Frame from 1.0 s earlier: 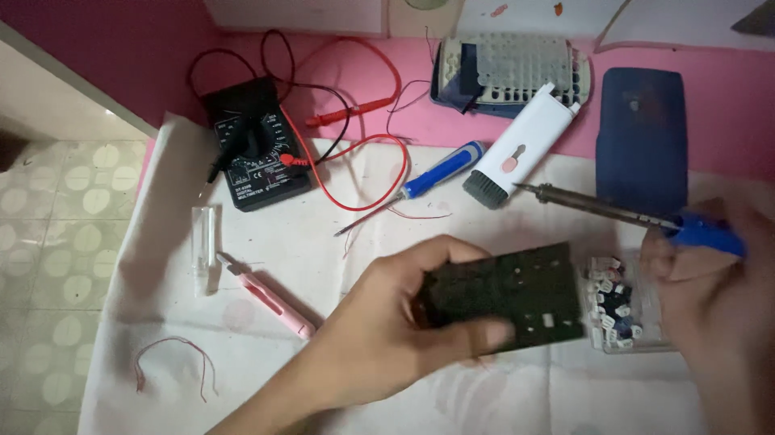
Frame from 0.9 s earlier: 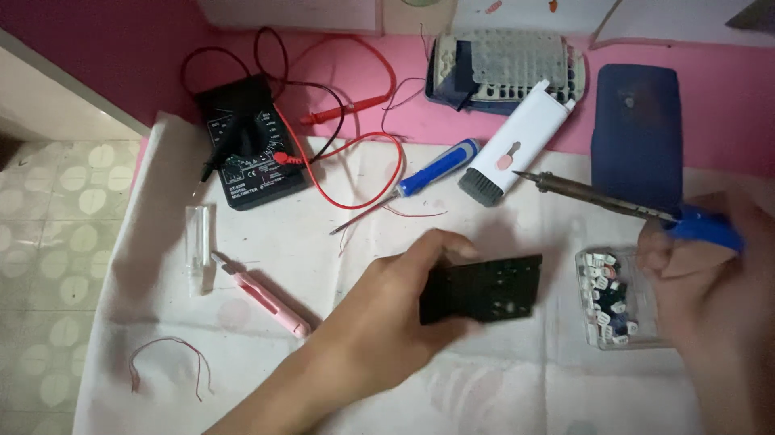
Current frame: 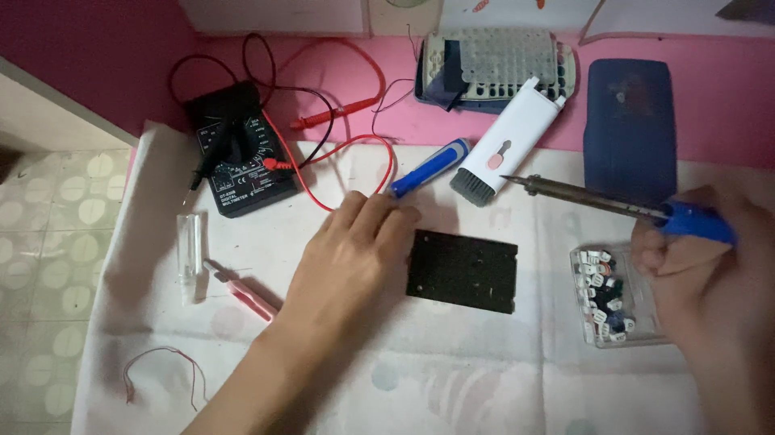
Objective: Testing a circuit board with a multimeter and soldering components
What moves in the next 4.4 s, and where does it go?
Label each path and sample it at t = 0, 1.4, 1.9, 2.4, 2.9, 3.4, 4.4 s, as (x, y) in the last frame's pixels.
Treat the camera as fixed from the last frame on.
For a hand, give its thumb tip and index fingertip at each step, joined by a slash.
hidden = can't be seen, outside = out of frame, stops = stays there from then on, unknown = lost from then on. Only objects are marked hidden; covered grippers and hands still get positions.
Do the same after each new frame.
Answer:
blue-handled soldering iron: (664, 216) (619, 271) (622, 276) (622, 282) (620, 279) (622, 278) outside
thin red wire: hidden (387, 325) (419, 331) (429, 329) (430, 330) (432, 329) hidden
left hand: (397, 238)/(412, 219) (415, 274)/(415, 247) (442, 304)/(414, 261) (442, 302)/(420, 265) (441, 302)/(414, 267) (443, 304)/(426, 268) (357, 114)/(361, 84)
right hand: (721, 194)/(684, 211) (661, 240)/(630, 258) (668, 251)/(637, 265) (664, 247)/(629, 257) (663, 249)/(629, 262) (663, 250)/(633, 261) outside

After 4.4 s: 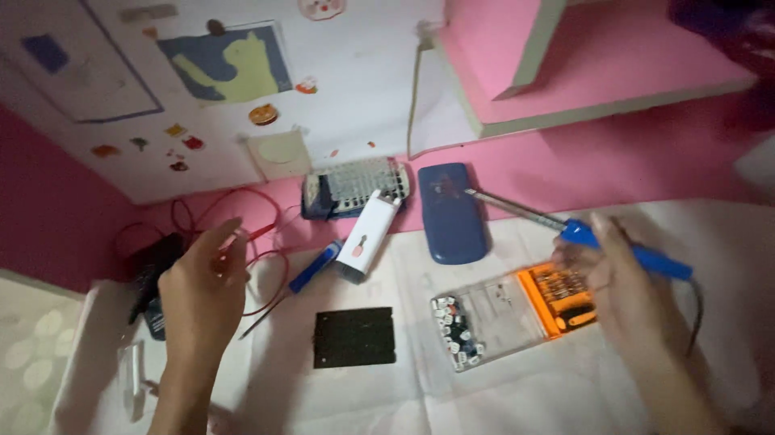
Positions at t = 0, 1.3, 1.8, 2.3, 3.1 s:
blue-handled soldering iron: (574, 231) (611, 169) (593, 175) (557, 188) hidden
left hand: (241, 244)/(244, 225) (265, 258)/(265, 245) (239, 266)/(240, 254) (112, 320)/(115, 306) (107, 318)/(117, 302)
right hand: (594, 222)/(579, 223) (653, 160)/(630, 172) unknown

